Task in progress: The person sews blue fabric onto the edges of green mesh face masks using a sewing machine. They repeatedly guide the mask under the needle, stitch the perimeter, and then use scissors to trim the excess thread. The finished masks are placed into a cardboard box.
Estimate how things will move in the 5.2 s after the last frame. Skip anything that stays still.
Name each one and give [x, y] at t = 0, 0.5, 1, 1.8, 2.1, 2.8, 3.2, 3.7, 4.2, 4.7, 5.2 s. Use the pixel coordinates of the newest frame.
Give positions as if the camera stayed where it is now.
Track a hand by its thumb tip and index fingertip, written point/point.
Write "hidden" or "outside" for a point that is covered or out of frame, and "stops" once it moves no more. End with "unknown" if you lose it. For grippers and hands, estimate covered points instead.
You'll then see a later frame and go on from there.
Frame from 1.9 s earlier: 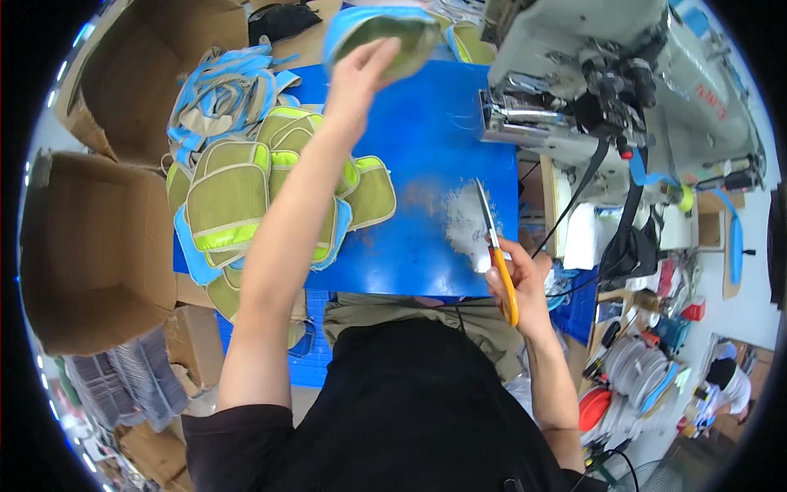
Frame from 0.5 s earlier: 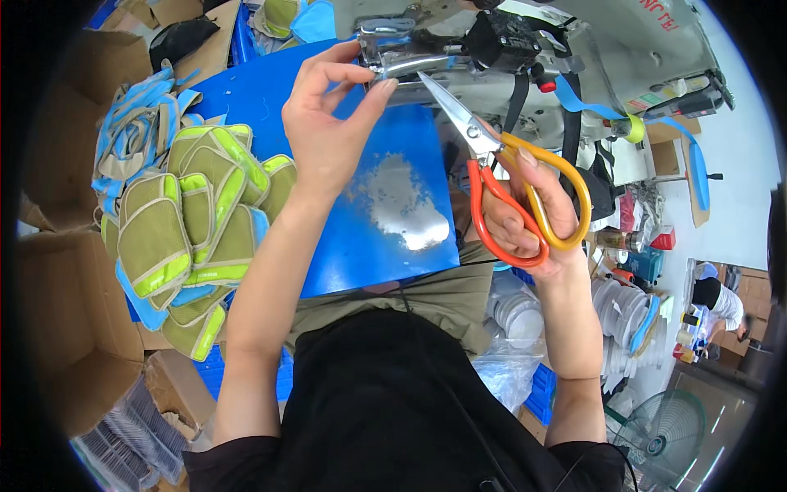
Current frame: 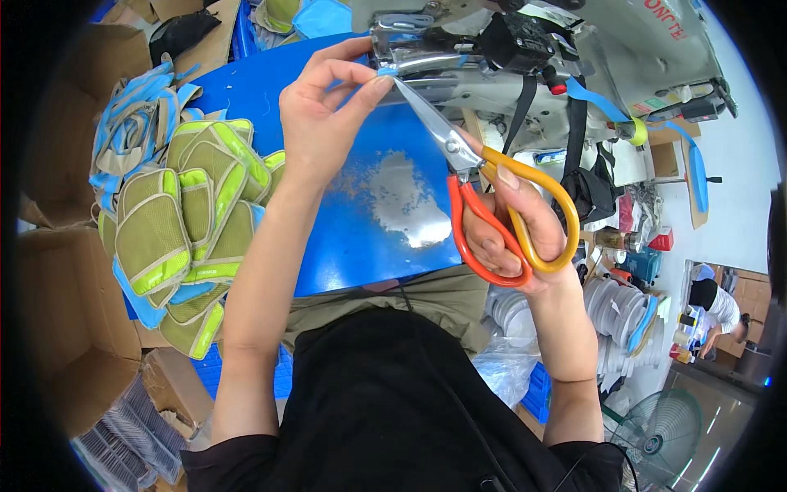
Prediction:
scissors with red and yellow handles: [481, 178] [425, 176] [403, 183] [395, 176] [389, 171] [416, 218] [406, 231] [400, 197] [381, 201] [396, 216] [396, 216]
left hand: [386, 84]/[378, 79] [384, 77]/[375, 68] [384, 72]/[379, 73] [382, 77]/[381, 76] [382, 76]/[380, 75] [372, 81]/[360, 50] [399, 86]/[374, 69] [409, 81]/[369, 60] [391, 83]/[371, 53] [377, 82]/[380, 84] [376, 83]/[378, 84]
right hand: [505, 167]/[452, 140] [437, 162]/[415, 132] [413, 181]/[401, 144] [414, 175]/[400, 134] [448, 172]/[378, 203] [408, 231]/[418, 191] [411, 240]/[412, 202] [410, 246]/[419, 228] [397, 252]/[403, 229] [728, 134]/[736, 133] [724, 84]/[710, 76]

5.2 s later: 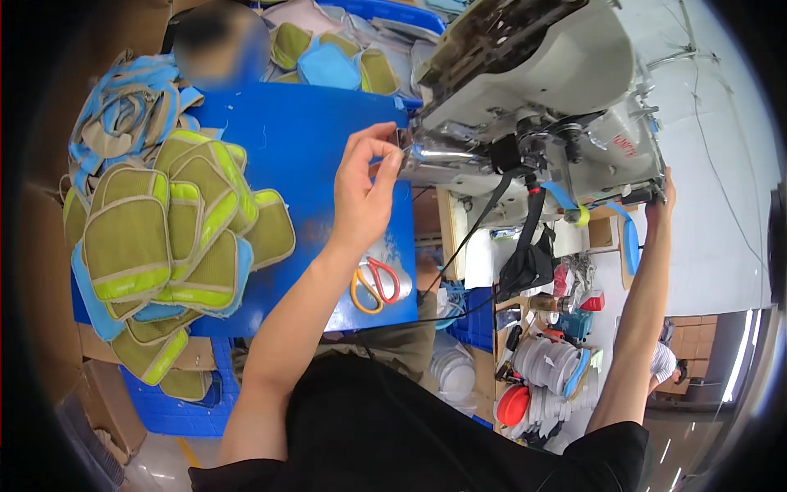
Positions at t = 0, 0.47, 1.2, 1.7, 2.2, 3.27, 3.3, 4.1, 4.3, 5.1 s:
blue and tan zippered fabric loop: hidden hidden hidden hidden hidden [296, 258] [314, 255] [324, 242] [339, 248] [360, 247]
left hand: [399, 156]/[399, 157] [403, 154]/[402, 153] [424, 157]/[405, 149] [418, 156]/[401, 145] [193, 156]/[191, 144] [203, 213]/[230, 151] [240, 236]/[266, 171] [225, 115]/[264, 99] [279, 189]/[327, 183] [369, 242]/[333, 164]
right hand: [666, 168]/[653, 162] [670, 186]/[659, 175] [667, 184]/[662, 173] [668, 182]/[659, 173] [606, 212]/[618, 197] [379, 291]/[386, 224] [345, 297]/[347, 234] [374, 345]/[385, 340] [363, 317]/[374, 319] [369, 300]/[369, 299]

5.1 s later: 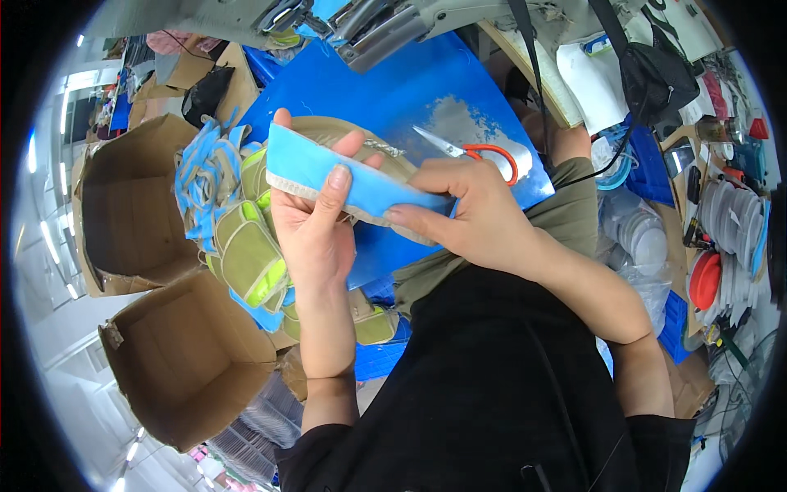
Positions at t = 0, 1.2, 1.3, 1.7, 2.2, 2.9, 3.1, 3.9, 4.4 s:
blue and tan zippered fabric loop: [354, 172] [333, 183] [333, 185] [357, 192] [360, 193] [379, 210] [383, 218] [394, 230] [332, 247]
green mesh panel with neon strip: [253, 263] [253, 263] [253, 263] [253, 263] [253, 263] [253, 263] [253, 263] [238, 265] [291, 214]
left hand: [340, 169]/[289, 122] [294, 192]/[242, 147] [293, 190]/[242, 147] [362, 201]/[306, 138] [368, 185]/[327, 133] [376, 213]/[367, 183] [304, 283]/[306, 283] [209, 273]/[204, 273] [288, 218]/[273, 214]
right hand: [400, 220]/[414, 213] [392, 202]/[401, 193] [392, 208]/[394, 198] [399, 216]/[400, 207] [402, 207]/[404, 201] [406, 207]/[406, 203] [421, 218]/[411, 218] [441, 257]/[419, 258] [371, 222]/[358, 217]

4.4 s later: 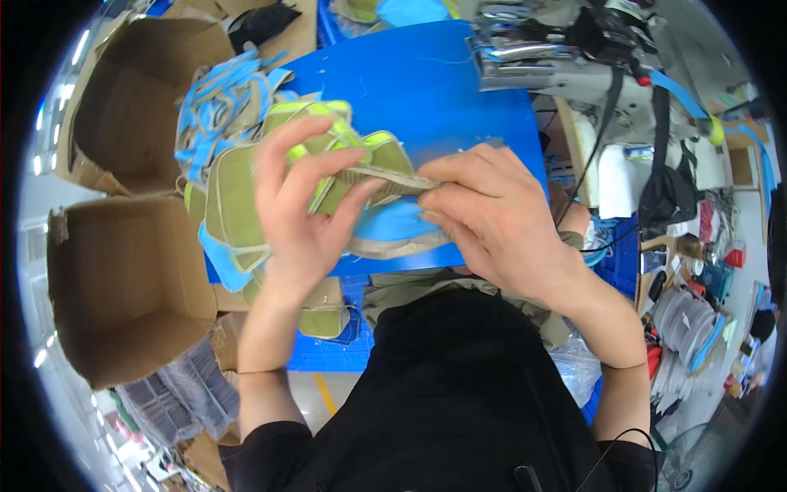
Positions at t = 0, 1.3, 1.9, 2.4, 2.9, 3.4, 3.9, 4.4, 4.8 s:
blue and tan zippered fabric loop: [396, 229] [450, 201] [458, 211] [457, 222] [456, 226] [445, 200] [437, 110] [432, 103] [467, 98]
green mesh panel with neon strip: [375, 180] [452, 159] [459, 177] [454, 193] [462, 195] [506, 249] [478, 177] [459, 158] [480, 152]
left hand: [364, 181]/[361, 170] [436, 169]/[432, 159] [426, 178]/[409, 176] [415, 193]/[407, 192] [417, 191]/[406, 192] [441, 136]/[420, 114] [441, 35]/[449, 10] outside [466, 72]/[457, 68]
right hand: [444, 221]/[441, 212] [494, 203]/[497, 198] [501, 213]/[511, 209] [498, 218]/[526, 224] [498, 212]/[514, 209] [487, 194]/[468, 174] [491, 97]/[471, 87] [495, 81]/[481, 78] [497, 95]/[481, 89]

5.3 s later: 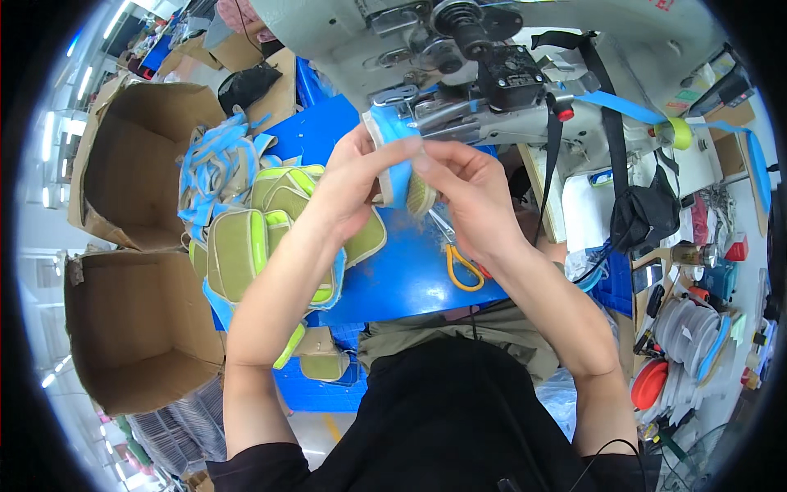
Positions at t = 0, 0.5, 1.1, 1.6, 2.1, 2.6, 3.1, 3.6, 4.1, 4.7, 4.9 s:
blue and tan zippered fabric loop: [391, 157] [402, 192] [409, 210] [389, 190] [397, 183] [390, 168] [380, 178] [397, 173] [394, 183] [406, 190] [408, 192]
green mesh panel with neon strip: [421, 193] [421, 194] [435, 183] [420, 171] [415, 163] [411, 156] [407, 150] [410, 151] [412, 152] [430, 172] [428, 174]
left hand: [414, 142]/[409, 135] [391, 176]/[406, 174] [368, 147]/[348, 125] [377, 160]/[365, 144] [416, 198]/[421, 179] [404, 160]/[408, 145] [398, 172]/[390, 150] [404, 178]/[414, 158] [400, 172]/[404, 159] [400, 166]/[416, 139] [400, 175]/[418, 146]
right hand: [421, 163]/[414, 152] [430, 236]/[429, 239] [426, 259]/[440, 278] [432, 184]/[441, 166] [416, 198]/[422, 183] [411, 162]/[419, 147] [389, 170]/[410, 165] [406, 171]/[415, 162] [404, 171]/[409, 154] [421, 177]/[416, 164] [421, 179]/[417, 167]

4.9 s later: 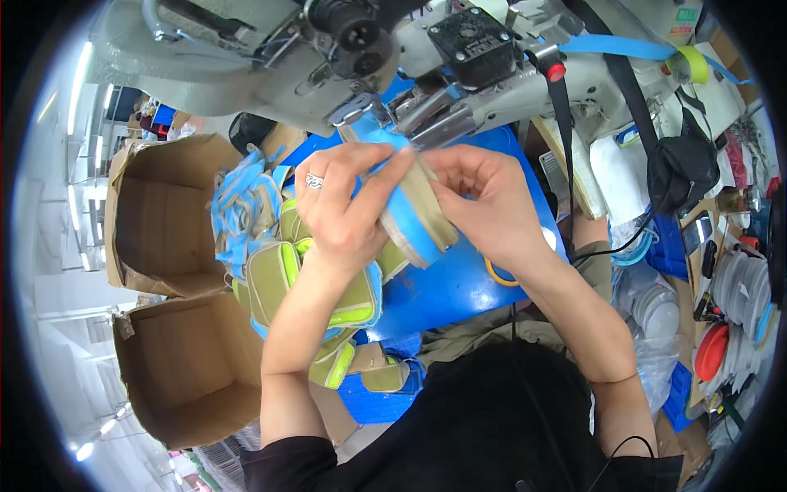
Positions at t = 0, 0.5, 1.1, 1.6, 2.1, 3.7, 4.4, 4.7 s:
blue and tan zippered fabric loop: [412, 203] [379, 206] [400, 198] [354, 188] [400, 196] [397, 186] [402, 197] [401, 199]
green mesh panel with neon strip: [429, 178] [413, 175] [423, 176] [402, 165] hidden [411, 149] [458, 240] [455, 234]
left hand: [401, 186]/[408, 153] [389, 171]/[394, 147] [405, 195]/[410, 153] [360, 154]/[347, 134] [409, 208]/[407, 187] [403, 160]/[388, 135] [415, 160]/[386, 119] [414, 147]/[380, 118]
right hand: [423, 186]/[418, 173] [416, 202]/[414, 175] [415, 190]/[414, 170] [403, 181]/[409, 161] [406, 186]/[412, 169] [410, 181]/[417, 165] [426, 176]/[420, 161] [436, 200]/[426, 182]

